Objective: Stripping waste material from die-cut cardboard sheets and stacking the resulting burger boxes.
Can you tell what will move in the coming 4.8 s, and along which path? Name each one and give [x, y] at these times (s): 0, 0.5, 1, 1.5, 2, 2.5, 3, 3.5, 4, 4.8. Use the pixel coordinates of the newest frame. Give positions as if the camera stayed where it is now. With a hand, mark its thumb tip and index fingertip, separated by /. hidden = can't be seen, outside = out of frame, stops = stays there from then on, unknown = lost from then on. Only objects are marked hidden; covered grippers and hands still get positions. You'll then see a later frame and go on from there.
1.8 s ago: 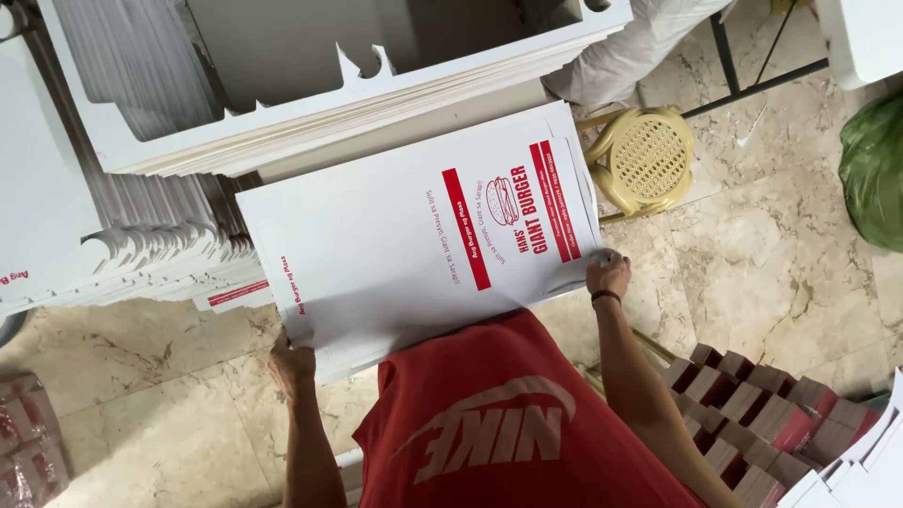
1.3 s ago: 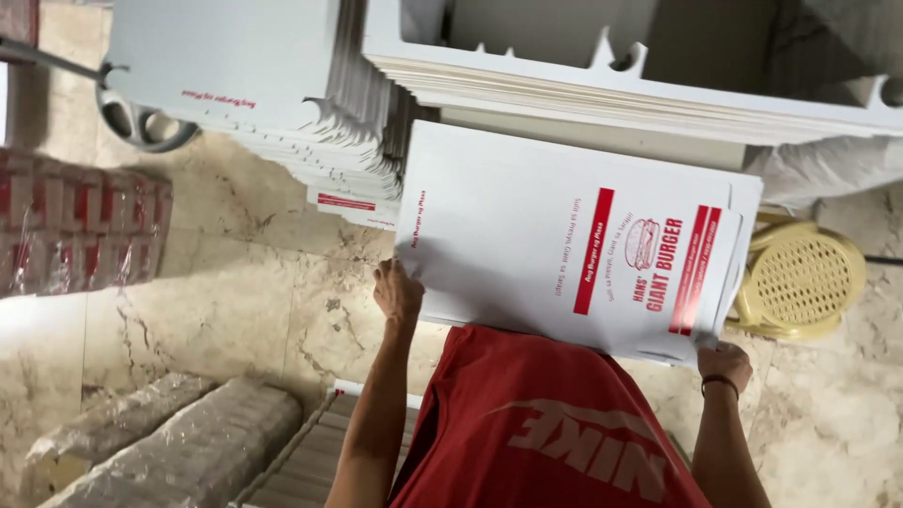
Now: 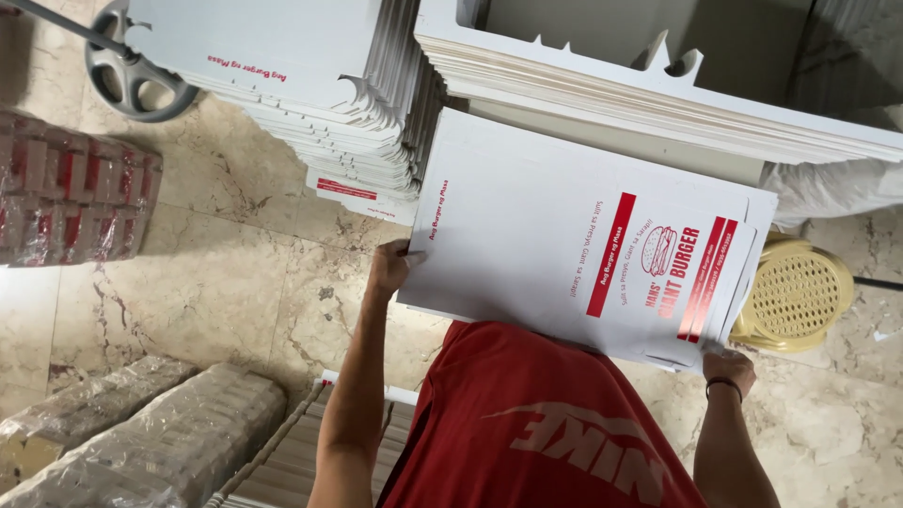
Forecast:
bunch of printed white burger box sheets: [581, 240] [578, 243] [590, 251] [608, 264] [586, 274] [589, 275] [585, 265] [568, 265] stops
left hand: [427, 255]/[424, 249] [423, 290]/[443, 279] [526, 323]/[524, 319] [509, 301]/[511, 290] [507, 328]/[506, 322] [664, 336]/[639, 285] [685, 339]/[682, 283] [694, 251]/[709, 212] [678, 268]/[700, 237] [661, 295]/[700, 272]
right hand: [708, 349]/[723, 353] [730, 401]/[707, 396] [669, 390]/[634, 371] [743, 351]/[736, 343] [708, 380]/[699, 371] [701, 383]/[700, 376] [690, 389]/[677, 403] [706, 406]/[700, 389] [732, 284]/[733, 311] [729, 235]/[739, 248]

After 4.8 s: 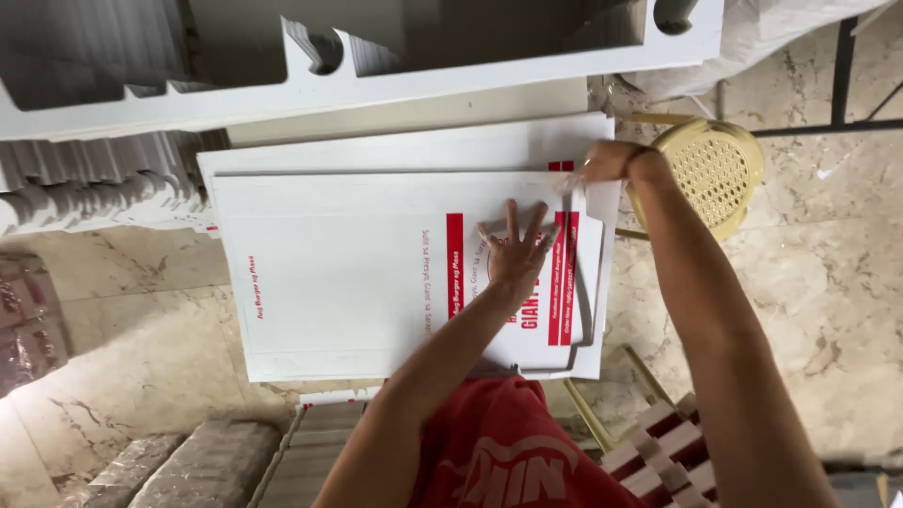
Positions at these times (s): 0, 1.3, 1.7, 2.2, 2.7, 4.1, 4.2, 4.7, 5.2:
bunch of printed white burger box sheets: [416, 275] [433, 262] [431, 262] [437, 262] [440, 256] [434, 270] [435, 271] [434, 269] [445, 260]
left hand: [520, 269]/[553, 230] [411, 361]/[448, 343] [395, 357]/[441, 341] [447, 354]/[480, 349] [417, 334]/[471, 330] [414, 339]/[466, 318] [415, 338]/[468, 320] [407, 333]/[459, 306] [409, 329]/[457, 307]
right hand: [568, 180]/[591, 184] [468, 358]/[461, 354] [466, 351]/[464, 348] [456, 354]/[455, 350] [454, 343]/[461, 343] [442, 344]/[435, 370] [442, 343]/[433, 368] [432, 360]/[428, 385] [430, 369]/[422, 379]

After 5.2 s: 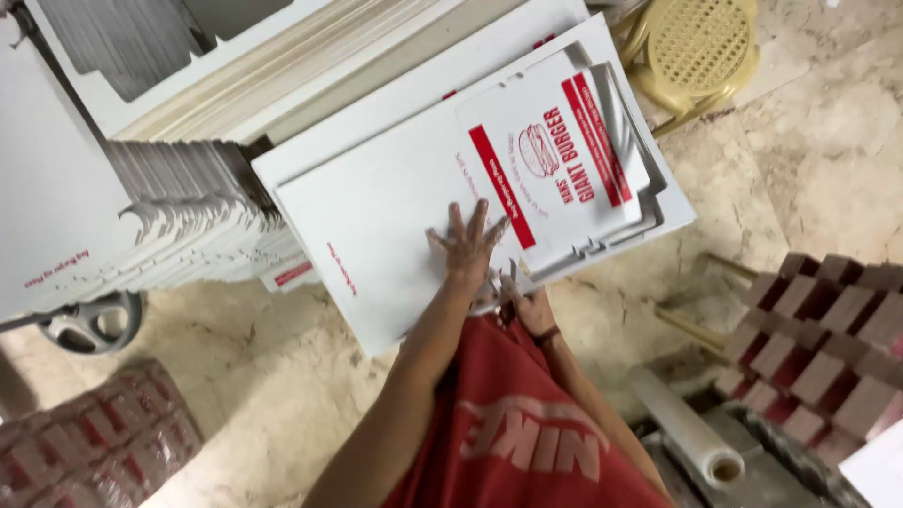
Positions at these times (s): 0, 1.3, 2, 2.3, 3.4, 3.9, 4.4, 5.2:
bunch of printed white burger box sheets: [480, 186] [471, 228] [474, 221] [470, 224] [477, 220] [504, 271] [527, 375] [518, 295]
left hand: [472, 265]/[507, 229] [367, 326]/[392, 279] [360, 314]/[398, 276] [363, 297]/[399, 271] [382, 234]/[377, 193] [371, 357]/[376, 315] [452, 322]/[464, 324] [384, 352]/[388, 337]
right hand: [502, 284]/[499, 303] [375, 348]/[383, 357] [384, 344]/[384, 352] [370, 338]/[372, 353] [375, 355]/[379, 343] [512, 406]/[516, 419] outside [680, 312]/[702, 288]

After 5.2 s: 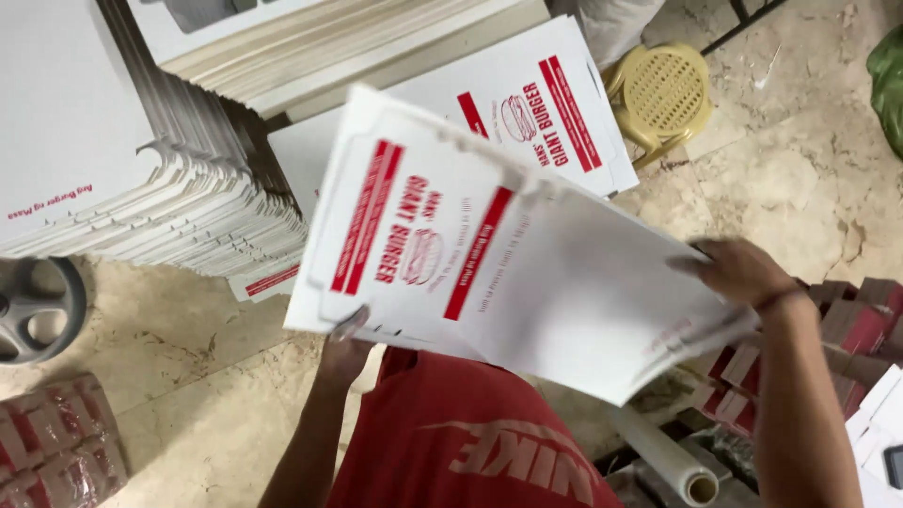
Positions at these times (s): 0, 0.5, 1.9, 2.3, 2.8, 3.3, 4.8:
bunch of printed white burger box sheets: [515, 254] [446, 196] [444, 176] [447, 163] [460, 165] [468, 160] [463, 173]
left hand: [374, 316]/[377, 306] [357, 284]/[359, 277] [590, 184]/[600, 146] [598, 176]/[601, 137] [600, 198]/[611, 151] [592, 189]/[600, 154] [474, 229]/[500, 180]
right hand: [666, 259]/[682, 246] [542, 94]/[546, 67] [612, 186]/[622, 189] [603, 171]/[631, 188] [625, 192]/[633, 209] [633, 177]/[638, 198] [504, 243]/[497, 265]

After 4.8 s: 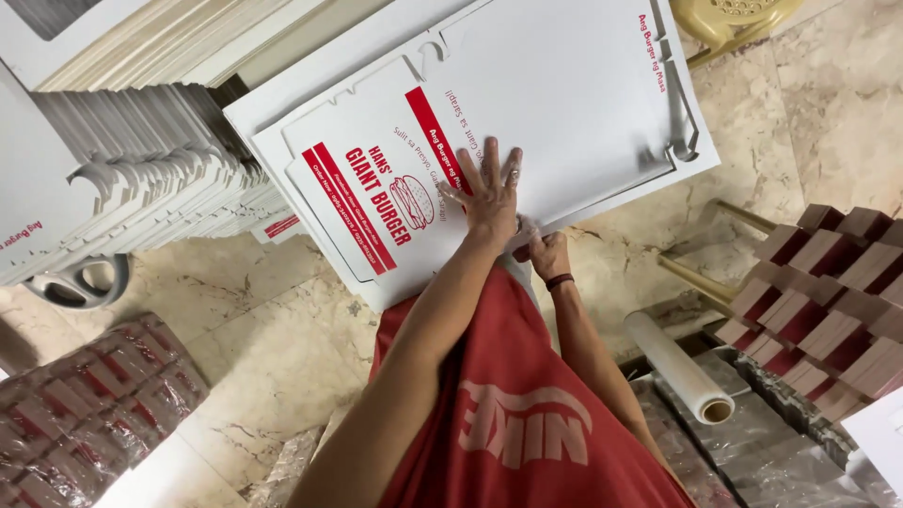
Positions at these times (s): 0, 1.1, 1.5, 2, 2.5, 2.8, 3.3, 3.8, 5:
white cardboard waste frame bunch: hidden hidden hidden hidden hidden hidden [483, 148] [490, 144] [505, 138]
left hand: [488, 215]/[518, 153] [459, 216]/[501, 166] [460, 214]/[475, 168] [310, 136]/[303, 118] [303, 169]/[249, 155] [373, 271]/[360, 272] [354, 261]/[349, 263] [342, 247]/[335, 259] [260, 316]/[268, 336]
right hand: [524, 227]/[516, 249] [507, 224]/[502, 236] [516, 231]/[515, 232] [699, 172]/[731, 150] [695, 135]/[702, 117] [697, 137]/[703, 117] [667, 27]/[687, 35] [681, 30]/[693, 29] outside

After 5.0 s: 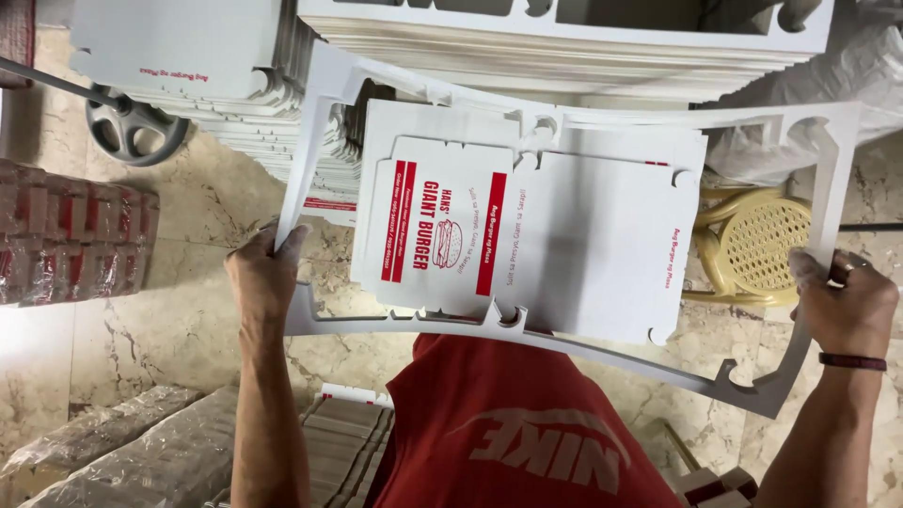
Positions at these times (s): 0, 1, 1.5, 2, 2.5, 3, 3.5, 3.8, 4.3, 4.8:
white cardboard waste frame bunch: [553, 233] outside outside outside outside outside outside outside outside outside
left hand: [305, 232]/[299, 250] outside outside outside [376, 21]/outside [312, 28]/[286, 10] [300, 32]/[281, 20] [292, 30]/[275, 18] [376, 172]/[370, 176] [384, 210]/[355, 186]
right hand: [800, 259]/[799, 277] outside unknown

